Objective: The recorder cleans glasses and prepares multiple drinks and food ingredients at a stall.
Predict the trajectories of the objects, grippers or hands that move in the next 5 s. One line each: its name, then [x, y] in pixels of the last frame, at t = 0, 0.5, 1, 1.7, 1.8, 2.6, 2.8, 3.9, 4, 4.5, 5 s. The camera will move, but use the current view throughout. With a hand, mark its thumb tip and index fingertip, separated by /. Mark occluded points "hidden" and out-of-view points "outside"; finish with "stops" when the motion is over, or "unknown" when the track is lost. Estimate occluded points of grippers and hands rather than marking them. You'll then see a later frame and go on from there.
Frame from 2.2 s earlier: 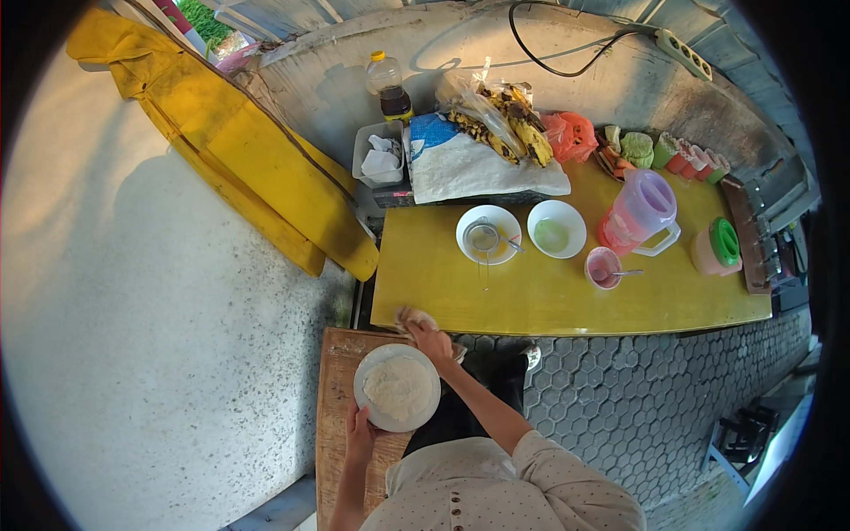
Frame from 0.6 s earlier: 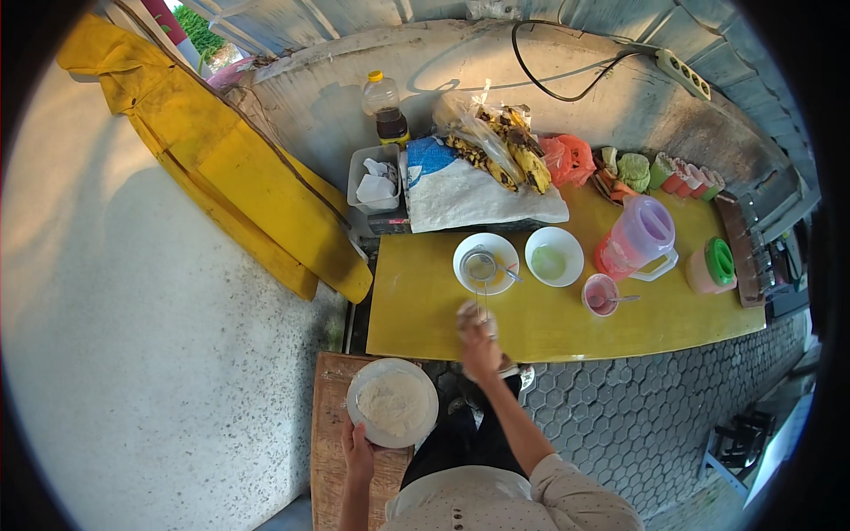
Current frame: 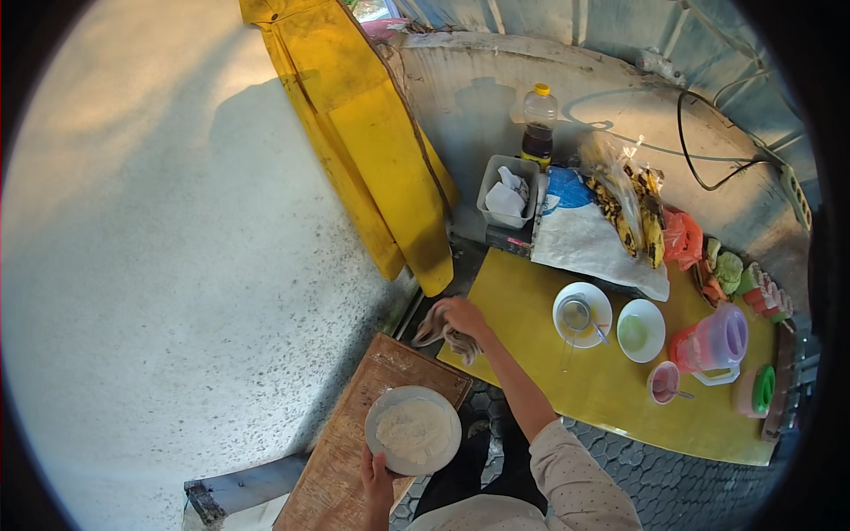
white bowl of flour: [413, 430] [404, 422] [411, 433] [407, 436] [410, 435] [490, 424] [542, 415] [587, 386] [590, 383] stops
brownish wiping cloth: [445, 332] [472, 329] [476, 337] [465, 411] [483, 365] [499, 465] [611, 467] [611, 438] [612, 433] [573, 444] [574, 443]
left hand: [385, 451]/[382, 431] [366, 445]/[363, 426] [371, 452]/[369, 431] [368, 451]/[370, 432] [371, 448]/[373, 429] [450, 422]/[458, 407] [513, 410]/[519, 397] [563, 386]/[565, 378] [566, 386]/[568, 378] [571, 391]/[573, 384] [573, 394]/[575, 384]
right hand: [458, 312]/[451, 302] [468, 326]/[461, 315] [479, 304]/[473, 293] [472, 369]/[463, 358] [482, 369]/[472, 358] [499, 443]/[499, 429] [618, 460]/[619, 449] [616, 442]/[625, 429] [616, 434]/[626, 420] [588, 439]/[611, 411] [582, 435]/[610, 406]

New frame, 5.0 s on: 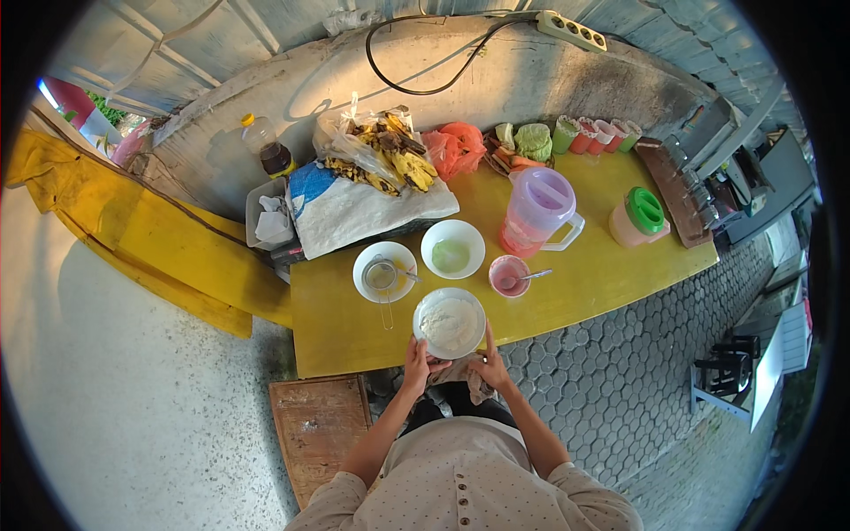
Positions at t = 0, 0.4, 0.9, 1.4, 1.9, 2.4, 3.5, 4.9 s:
white bowl of flour: [449, 323] [441, 323] [454, 326] [461, 330] [460, 336] [462, 327] [467, 324] [452, 345]
brownish wiping cloth: [467, 378] [516, 359] [567, 326] hidden hidden hidden hidden hidden
left hand: [429, 340]/[430, 331] [419, 338]/[420, 330] [425, 339]/[427, 331] [430, 343]/[431, 331] [428, 351]/[429, 338] [427, 341]/[427, 327] [378, 312]/[403, 295] [361, 318]/[408, 289]
right hand: [469, 367]/[480, 328] [526, 347]/[528, 336] [540, 323]/[545, 306] [535, 341]/[507, 323] [523, 337]/[487, 321] [532, 320]/[493, 304] [533, 310]/[483, 301] [505, 304]/[458, 311]

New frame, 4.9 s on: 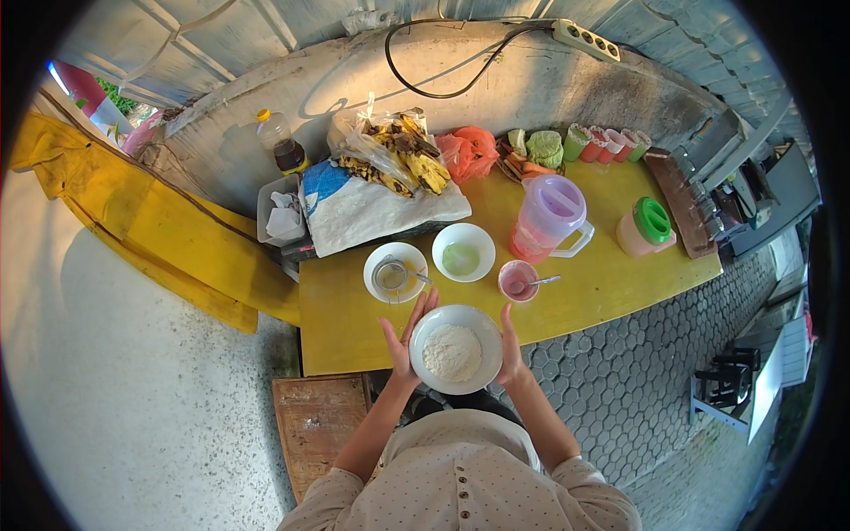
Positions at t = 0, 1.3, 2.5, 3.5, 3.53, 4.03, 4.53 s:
left hand: [366, 321]/[413, 293] [347, 306]/[407, 277] [408, 325]/[413, 285] [360, 328]/[395, 300] [368, 330]/[403, 303] [405, 332]/[425, 335] [393, 328]/[412, 328]
right hand: [508, 309]/[462, 316] [496, 302]/[457, 317] [493, 299]/[461, 319] [487, 305]/[453, 316] [487, 305]/[454, 317] [495, 292]/[460, 306] [526, 306]/[477, 289]

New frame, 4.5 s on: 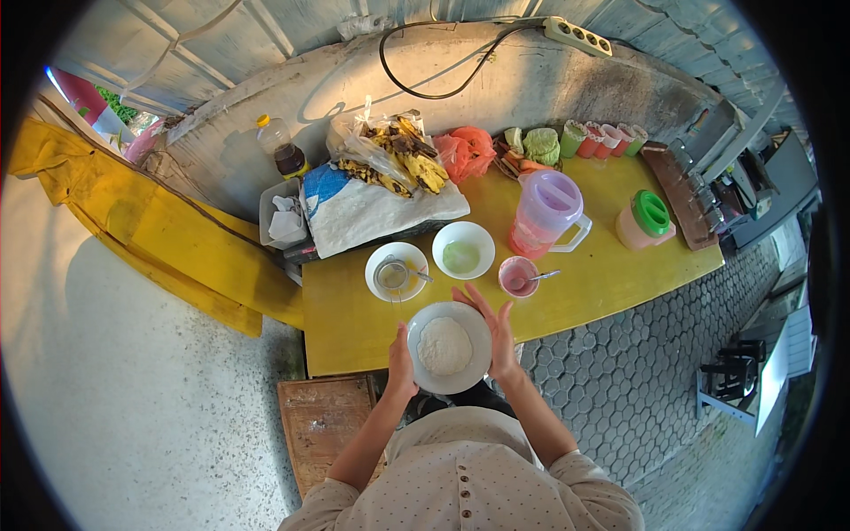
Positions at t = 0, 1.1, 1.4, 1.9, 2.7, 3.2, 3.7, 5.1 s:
white bowl of flour: [449, 346] [451, 341] [455, 322] [459, 313] [462, 326] [468, 327] [476, 338] [468, 330]
left hand: [397, 323]/[416, 324] [398, 319]/[416, 318] [410, 310]/[426, 308] [425, 306]/[432, 307] [441, 327]/[435, 324] [418, 324]/[432, 312] stops
right hand: [527, 298]/[479, 283] [500, 316]/[479, 294] [541, 308]/[513, 292] [550, 344]/[527, 341] [495, 330]/[486, 330] [538, 302]/[501, 286] [548, 297]/[496, 282] [529, 316]/[491, 306]

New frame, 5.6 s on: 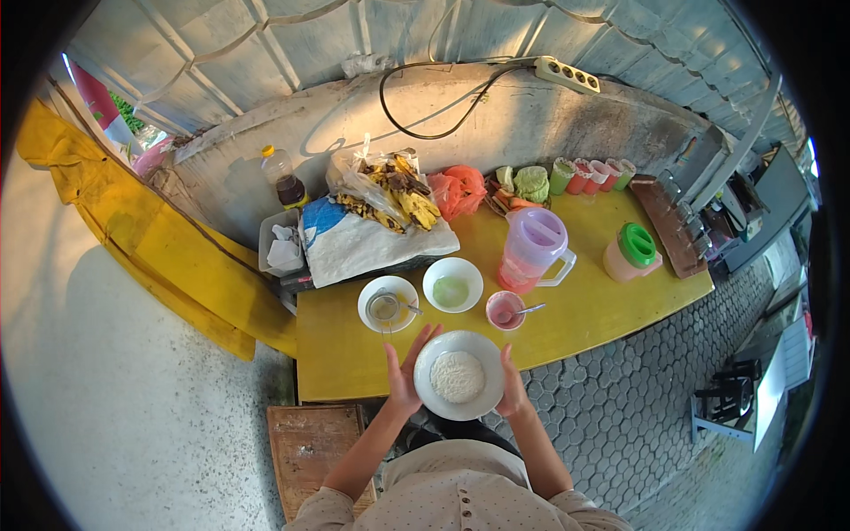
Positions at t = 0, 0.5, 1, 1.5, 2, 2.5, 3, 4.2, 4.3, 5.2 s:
white bowl of flour: [460, 374] [450, 386] [448, 398] [439, 391] [441, 368] [437, 365] [447, 371] [434, 381] [439, 380] [362, 426]
left hand: [380, 344]/[424, 325] [368, 343]/[417, 324] [349, 352]/[402, 326] [344, 367]/[396, 336] [364, 356]/[401, 338] [413, 359]/[412, 357] [421, 357]/[422, 354] [402, 354]/[413, 363] [400, 355]/[411, 362] [313, 413]/[343, 410]
right hand: [508, 346]/[475, 345] [496, 350]/[464, 353] [490, 358]/[456, 363] [485, 355]/[451, 357] [487, 345]/[458, 342] [510, 339]/[479, 328] [528, 336]/[484, 322] [513, 335]/[478, 330] [508, 338]/[473, 333] [392, 381]/[366, 379]

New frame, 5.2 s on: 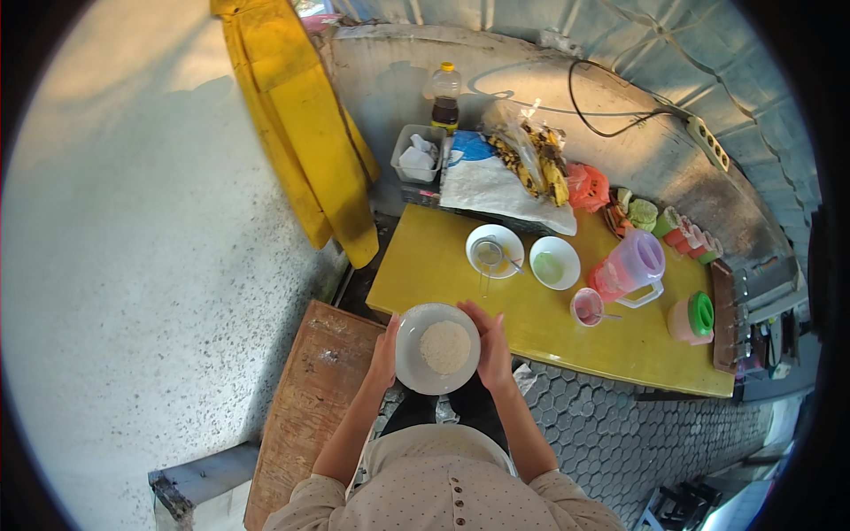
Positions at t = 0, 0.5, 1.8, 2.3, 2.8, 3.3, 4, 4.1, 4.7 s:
white bowl of flour: [437, 348] [367, 360] [372, 347] [377, 356] [373, 347] [372, 346] [367, 353] [373, 352] [363, 354]
left hand: [398, 315]/[422, 325] [315, 343]/[347, 342] [323, 353]/[351, 344] [330, 355]/[357, 351] [326, 347]/[351, 343] [317, 366]/[336, 346] [317, 361]/[347, 351] [315, 362]/[346, 351] [317, 365]/[340, 354]
right hand: [498, 315]/[467, 305] [407, 309]/[378, 307] [400, 282]/[377, 292] [393, 286]/[364, 306] [389, 295]/[371, 318] [403, 262]/[366, 285] [387, 268]/[357, 294] [385, 278]/[356, 304] [391, 279]/[362, 301]

